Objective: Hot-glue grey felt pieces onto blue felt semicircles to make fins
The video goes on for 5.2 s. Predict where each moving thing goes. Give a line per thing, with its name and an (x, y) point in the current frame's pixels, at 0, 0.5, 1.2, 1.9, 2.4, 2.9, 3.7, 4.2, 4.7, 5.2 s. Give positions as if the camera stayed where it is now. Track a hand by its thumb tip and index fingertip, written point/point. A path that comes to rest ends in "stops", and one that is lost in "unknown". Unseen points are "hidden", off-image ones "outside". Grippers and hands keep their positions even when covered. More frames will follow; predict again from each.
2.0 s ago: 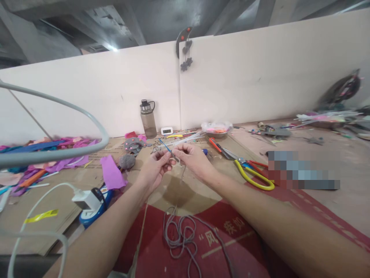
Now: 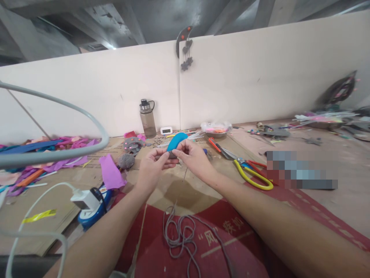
blue and grey felt crescent: (175, 144) (173, 143) (131, 130) (143, 130) (158, 136) (157, 138) (162, 137) (163, 137) (161, 137) (160, 135)
grey cord: (180, 232) (182, 230) (200, 176) (188, 204) stops
blue hot glue gun: (205, 152) (205, 152) (205, 152) (198, 157) (200, 147) (190, 135) (182, 146) (182, 147) (184, 146) (185, 144)
left hand: (171, 153)/(169, 153) (166, 151)/(163, 151) (127, 143)/(123, 144) (137, 140)/(134, 141) (150, 144)/(150, 146) (151, 146)/(151, 149) (156, 146)/(155, 149) stops
right hand: (174, 150)/(179, 152) (175, 148)/(180, 150) (196, 134)/(192, 140) (192, 154)/(195, 164) (200, 152)/(202, 152) (188, 149)/(186, 144) (181, 158)/(179, 153) (181, 159)/(178, 152) (182, 158)/(180, 151) (183, 156)/(182, 153)

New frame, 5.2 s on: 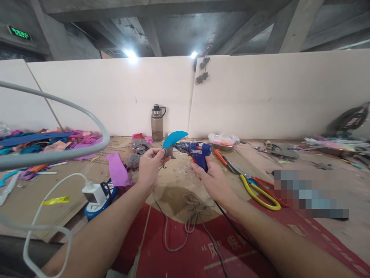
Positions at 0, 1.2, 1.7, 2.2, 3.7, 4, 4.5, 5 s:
blue and grey felt crescent: (172, 140) (173, 140) (182, 148) (185, 149) (191, 149) (191, 149) (191, 152) (182, 154)
blue hot glue gun: (198, 151) (201, 149) (208, 156) (216, 163) stops
left hand: (166, 150)/(165, 151) (165, 149)/(163, 152) (168, 154)/(170, 153) (175, 154)/(174, 155) (182, 157)/(181, 156) (180, 155)/(181, 155) (181, 157)/(183, 158) (185, 160)/(186, 163)
right hand: (194, 163)/(192, 159) (197, 158)/(198, 158) (191, 160)/(194, 162) (187, 157)/(189, 159) (192, 154)/(194, 161) (191, 155)/(192, 161) (190, 159)/(190, 162) (189, 159)/(189, 162)

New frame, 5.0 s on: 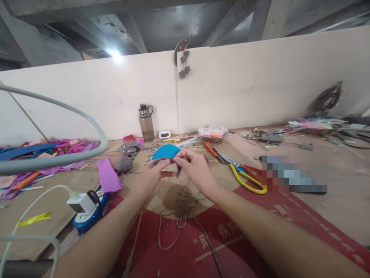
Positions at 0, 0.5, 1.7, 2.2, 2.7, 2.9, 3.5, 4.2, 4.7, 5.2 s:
blue and grey felt crescent: (168, 153) (166, 153) (168, 155) (151, 147) (139, 145) (141, 145) (144, 146) (148, 146) stops
blue hot glue gun: (201, 158) (201, 158) (201, 158) (201, 158) (201, 158) (194, 160) (198, 145) (181, 148) stops
left hand: (171, 158)/(172, 161) (170, 157)/(172, 167) (172, 160)/(173, 161) (157, 150)/(156, 152) (144, 147)/(141, 150) (146, 147)/(144, 150) (147, 148)/(145, 150) (155, 150)/(153, 152) stops
right hand: (175, 157)/(175, 160) (179, 158)/(179, 154) (178, 157)/(177, 161) (177, 161)/(175, 168) unknown

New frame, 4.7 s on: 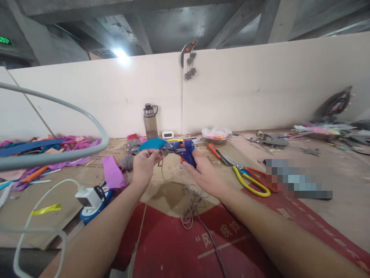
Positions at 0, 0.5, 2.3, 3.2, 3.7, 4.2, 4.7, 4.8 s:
blue and grey felt crescent: (155, 144) (154, 144) (155, 144) (165, 148) (166, 149) (168, 149) stops
left hand: (160, 149)/(159, 152) (159, 148)/(159, 151) (160, 148)/(158, 150) (170, 152)/(168, 155) (171, 153)/(168, 157) (172, 153)/(168, 158) (173, 153)/(169, 156) (172, 153)/(170, 155)

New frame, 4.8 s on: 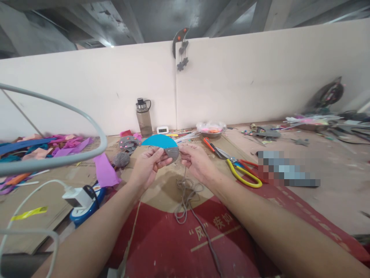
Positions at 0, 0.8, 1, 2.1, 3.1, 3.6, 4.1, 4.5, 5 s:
blue and grey felt crescent: (162, 144) (163, 145) (163, 145) (176, 145) (144, 131) (149, 133) (151, 134) (145, 132) (159, 137)
blue hot glue gun: hidden hidden hidden (202, 153) (202, 153) (192, 155) (197, 143) (201, 130) (181, 145)
left hand: (164, 149)/(162, 151) (167, 151)/(163, 153) (166, 151)/(162, 152) (170, 153)/(171, 150) (136, 139)/(137, 140) (140, 140)/(140, 140) (141, 141)/(141, 142) (137, 141)/(137, 142) (148, 144)/(148, 145)
right hand: (178, 146)/(184, 150) (176, 149)/(178, 152) (174, 149)/(176, 153) (172, 152)/(169, 152) (168, 167)/(164, 173) (191, 158)/(200, 160) unknown

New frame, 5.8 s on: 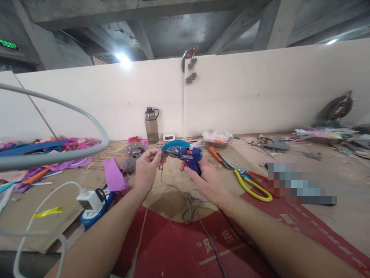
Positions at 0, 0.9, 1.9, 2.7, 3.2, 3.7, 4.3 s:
blue hot glue gun: (190, 156) (190, 156) (192, 156) (194, 154) (194, 153) (197, 163) (205, 170)
right hand: (187, 166)/(183, 163) (186, 167)/(183, 158) (189, 166)/(185, 154) (190, 164)/(187, 154) (191, 163)/(189, 154) (196, 165)/(203, 170) (171, 160)/(172, 160)

